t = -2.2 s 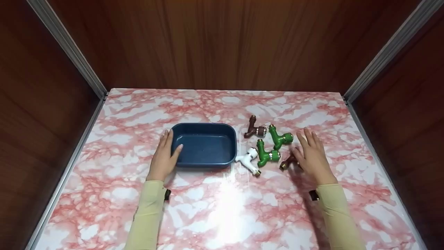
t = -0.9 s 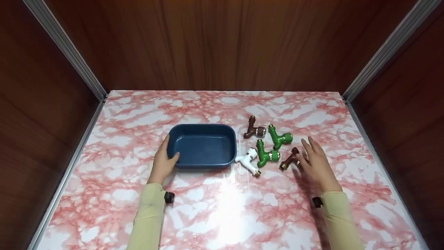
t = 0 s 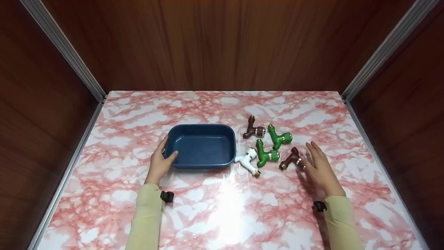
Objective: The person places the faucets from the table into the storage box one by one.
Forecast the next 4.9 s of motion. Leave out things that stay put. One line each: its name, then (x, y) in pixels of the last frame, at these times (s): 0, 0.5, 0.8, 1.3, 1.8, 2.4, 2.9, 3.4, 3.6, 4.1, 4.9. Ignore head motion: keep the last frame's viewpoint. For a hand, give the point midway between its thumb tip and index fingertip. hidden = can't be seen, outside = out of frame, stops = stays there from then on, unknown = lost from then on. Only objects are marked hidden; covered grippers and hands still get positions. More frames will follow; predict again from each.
right hand: (307, 148) (307, 150) (308, 151) (308, 155) (306, 156) stops

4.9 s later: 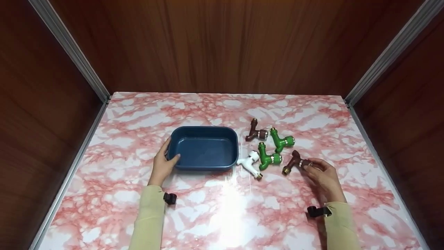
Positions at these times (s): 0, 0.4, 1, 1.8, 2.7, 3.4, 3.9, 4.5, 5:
brown faucet: (296, 161) (296, 160) (293, 159) (288, 154) (276, 151) (267, 147) (261, 146) (247, 140) (230, 136)
right hand: (308, 162) (307, 161) (307, 158) (301, 153) (290, 149) (282, 146) (275, 144) (261, 138) (244, 134)

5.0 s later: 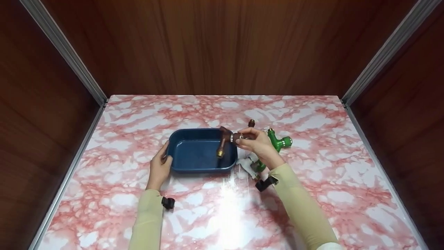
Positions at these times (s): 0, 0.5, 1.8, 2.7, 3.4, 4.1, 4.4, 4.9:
brown faucet: (228, 138) (216, 138) (198, 146) (193, 151) (190, 152) stops
right hand: (241, 135) (229, 134) (209, 141) (206, 147) stops

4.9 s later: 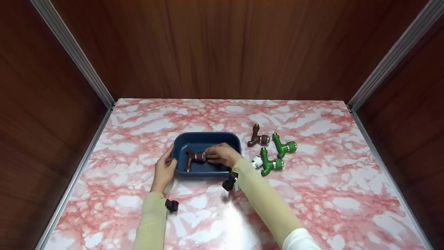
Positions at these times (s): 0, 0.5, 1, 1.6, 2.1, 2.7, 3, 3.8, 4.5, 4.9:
right hand: (209, 150) (211, 147) (216, 140) (221, 135) (222, 135) (231, 133) (236, 133) (250, 132) (265, 133) (274, 136)

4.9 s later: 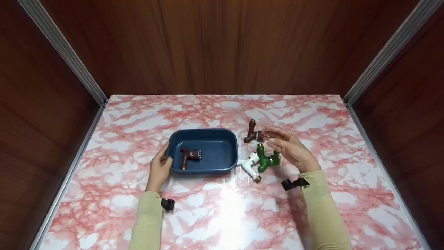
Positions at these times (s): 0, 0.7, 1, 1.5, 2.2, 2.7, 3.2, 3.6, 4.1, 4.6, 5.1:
right hand: (271, 132) (279, 137) (281, 141) (283, 146) (283, 149) (281, 152) (278, 156) stops

